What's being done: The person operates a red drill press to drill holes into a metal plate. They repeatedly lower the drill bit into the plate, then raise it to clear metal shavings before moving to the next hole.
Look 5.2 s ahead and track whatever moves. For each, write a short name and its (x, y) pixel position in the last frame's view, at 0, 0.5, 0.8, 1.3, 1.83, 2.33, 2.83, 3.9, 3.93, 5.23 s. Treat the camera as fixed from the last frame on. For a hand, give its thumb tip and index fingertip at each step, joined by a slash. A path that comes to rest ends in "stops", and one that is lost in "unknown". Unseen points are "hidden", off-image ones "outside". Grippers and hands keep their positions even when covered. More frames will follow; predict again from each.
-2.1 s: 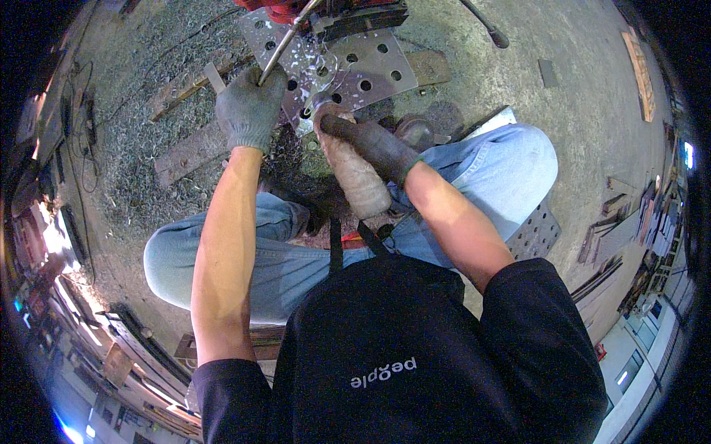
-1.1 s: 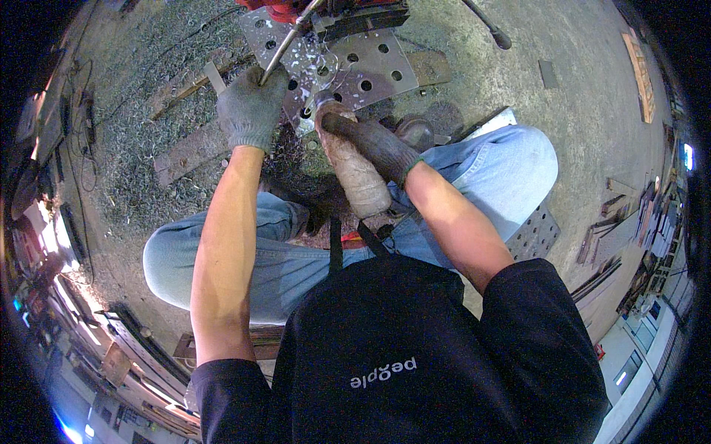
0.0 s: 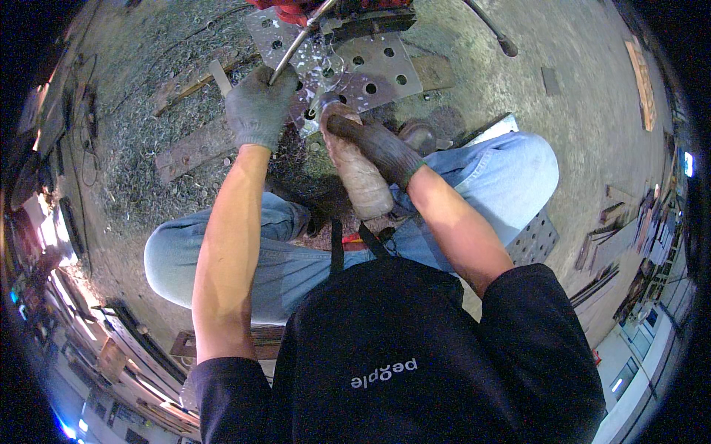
plastic coolant bottle: (358, 166) (352, 163) (364, 163) (371, 160) stops
three-spoke drill feed handle: (302, 36) (313, 27) (351, 1) (358, 1) stops
left hand: (293, 72)/(275, 77) (293, 70)/(278, 79) (305, 74)/(293, 76) (314, 74)/(297, 81) (317, 74)/(302, 77) stops
right hand: (333, 126)/(335, 123) (333, 121)/(334, 131) (342, 122)/(338, 125) (354, 125)/(341, 119) (362, 129)/(351, 125) (355, 125)/(347, 124) stops

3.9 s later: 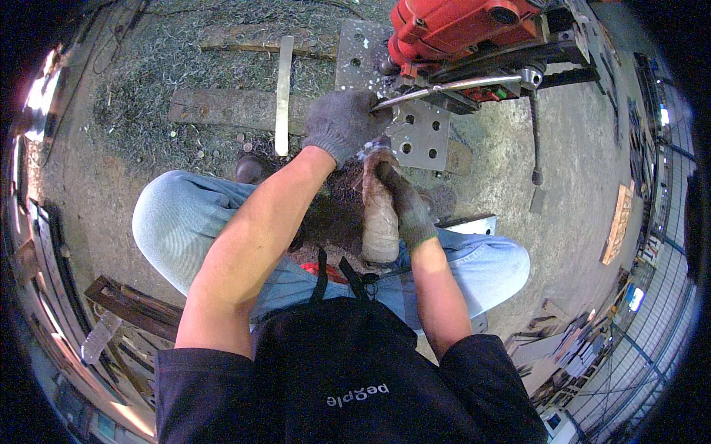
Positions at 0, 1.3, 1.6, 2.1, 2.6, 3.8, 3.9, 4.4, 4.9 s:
three-spoke drill feed handle: (460, 84) (459, 84) (459, 84) (457, 83) (462, 85) (458, 76) (455, 73) (433, 69) (422, 66)
left hand: (390, 116)/(374, 109) (389, 116)/(370, 110) (389, 115)/(370, 110) (390, 116)/(370, 112) (390, 116)/(372, 113) (388, 98)/(363, 102) (383, 79)/(354, 94) (386, 63)/(343, 79) (381, 59)/(344, 78)
right hand: (381, 172)/(374, 167) (381, 175)/(373, 166) (381, 170)/(371, 166) (381, 172)/(372, 168) (385, 169)/(372, 166) (372, 167)/(367, 161) (374, 166)/(370, 156) (377, 159)/(366, 157) (380, 157)/(365, 162)

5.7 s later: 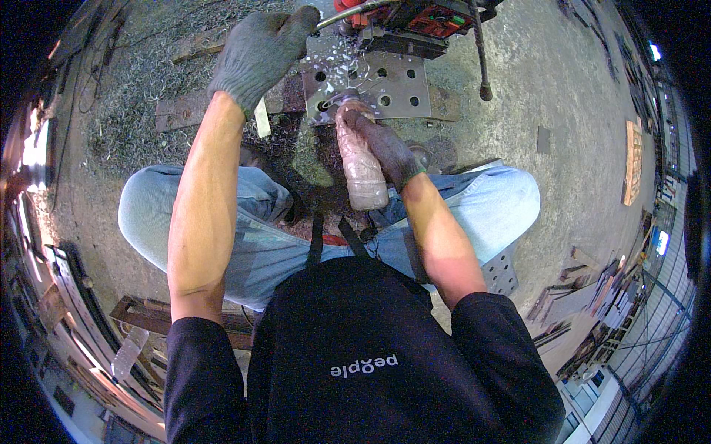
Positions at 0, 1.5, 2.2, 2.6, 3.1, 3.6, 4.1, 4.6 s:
plastic coolant bottle: (360, 160) (361, 162) (396, 124) (585, 157) (510, 162) (468, 167) (469, 161) (469, 161)
three-spoke drill feed handle: (358, 10) (402, 14) (383, 4) (449, 15) (498, 32) (412, 27) outside outside
left hand: (309, 13)/(290, 41) (324, 38)/(315, 60) (282, 14)/(291, 32) unknown
right hand: (351, 114)/(341, 122) (353, 126)/(344, 124) (424, 102)/(422, 101) (594, 140)/(596, 138) (484, 203)/(486, 204) (525, 190)/(520, 187) (546, 58)/(568, 40) unknown

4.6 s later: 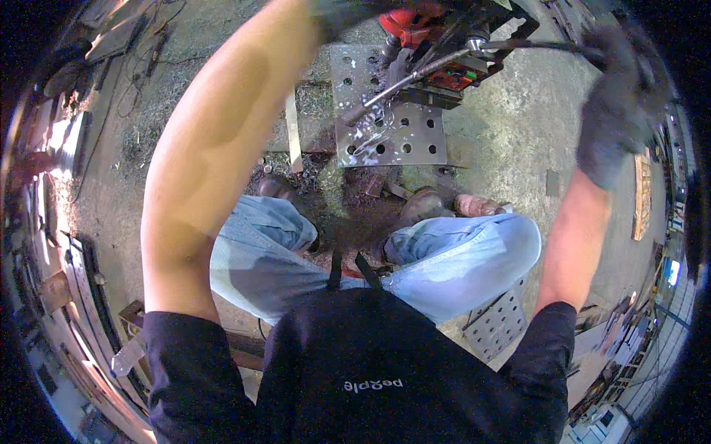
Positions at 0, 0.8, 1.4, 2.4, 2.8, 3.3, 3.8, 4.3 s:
three-spoke drill feed handle: (517, 44) (511, 85) (506, 85) stops
thin bent wire tool: (367, 142) (367, 142) (380, 145) hidden hidden hidden hidden (380, 71)
left hand: outside (358, 142)/(348, 130) (374, 162)/(373, 155) (372, 98)/(367, 96) (375, 96)/(366, 96) (373, 91)/(365, 84) (373, 92)/(367, 86) (362, 81)/(358, 76)
right hand: (610, 59)/(614, 49) (616, 150)/(612, 151) stops

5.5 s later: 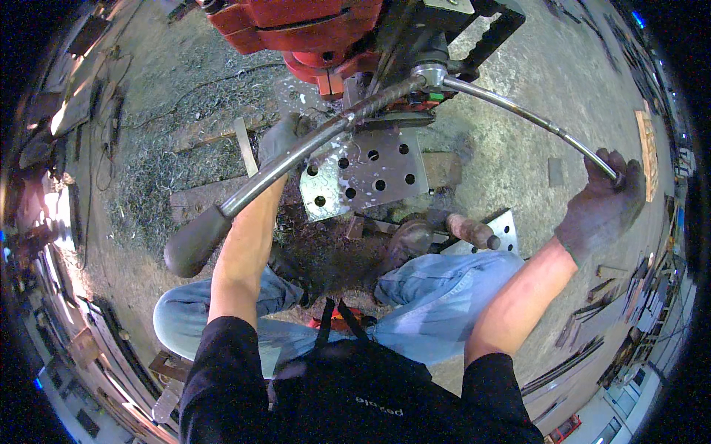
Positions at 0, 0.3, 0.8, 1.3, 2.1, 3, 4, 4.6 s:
three-spoke drill feed handle: (467, 88) (465, 88) (462, 85) (464, 83) (462, 66) (464, 72) (460, 78) (466, 83)
thin bent wire tool: hidden hidden hidden hidden (307, 169) hidden hidden (385, 122)
left hand: (315, 123)/(307, 121) (319, 123)/(311, 120) (319, 124)/(313, 122) (321, 130)/(312, 128) (311, 187)/(303, 180) (415, 151)/(408, 140) (419, 99)/(412, 108) (398, 129)/(387, 133)
right hand: (635, 172)/(626, 161) (634, 170)/(625, 160) (634, 168)/(625, 158) (629, 164)/(623, 157) (633, 158)/(625, 148) (622, 148)/(617, 140) (626, 154)/(621, 142) (630, 151)/(619, 140)

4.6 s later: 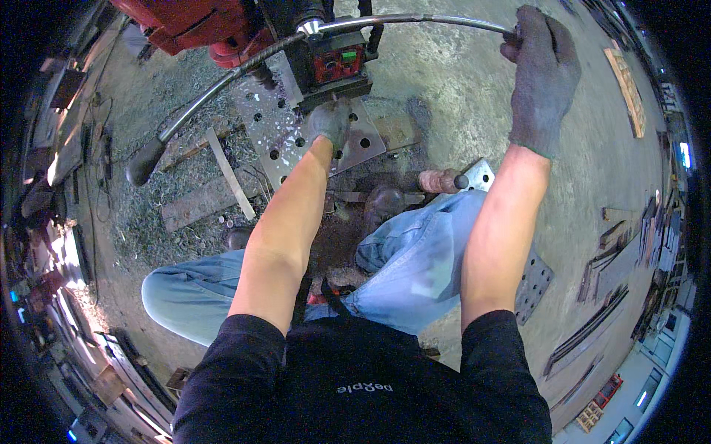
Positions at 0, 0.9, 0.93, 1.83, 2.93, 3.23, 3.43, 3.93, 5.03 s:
three-spoke drill feed handle: (344, 24) (342, 27) (343, 26) (360, 46) (389, 26) (383, 31) (392, 27) (391, 27) (409, 32)
red magnetic drill press: (258, 28) (258, 28) (258, 28) outside (302, 45) (295, 41) (307, 47) (304, 54) (297, 8)
flat metal strip: (229, 173) (229, 173) (229, 173) (229, 173) (229, 173) (229, 173) (230, 158) (230, 158) (273, 135)
thin bent wire tool: (334, 100) hidden hidden hidden (261, 171) (275, 190) (267, 194) stops
left hand: (346, 102)/(339, 110) (360, 73)/(351, 88) (360, 74)/(352, 88) (263, 173)/(256, 169) (259, 174)/(253, 176) (252, 170)/(248, 169) (241, 172)/(237, 173) (248, 177)/(236, 182) (255, 142)/(254, 138)
right hand: (528, 12)/(520, 14) (531, 18)/(531, 21) (530, 18)/(530, 20) (443, 84)/(471, 93) (478, 65)/(497, 64) (473, 66)/(492, 65) (481, 70)/(499, 68) (479, 67)/(499, 63) (489, 75)/(505, 72)

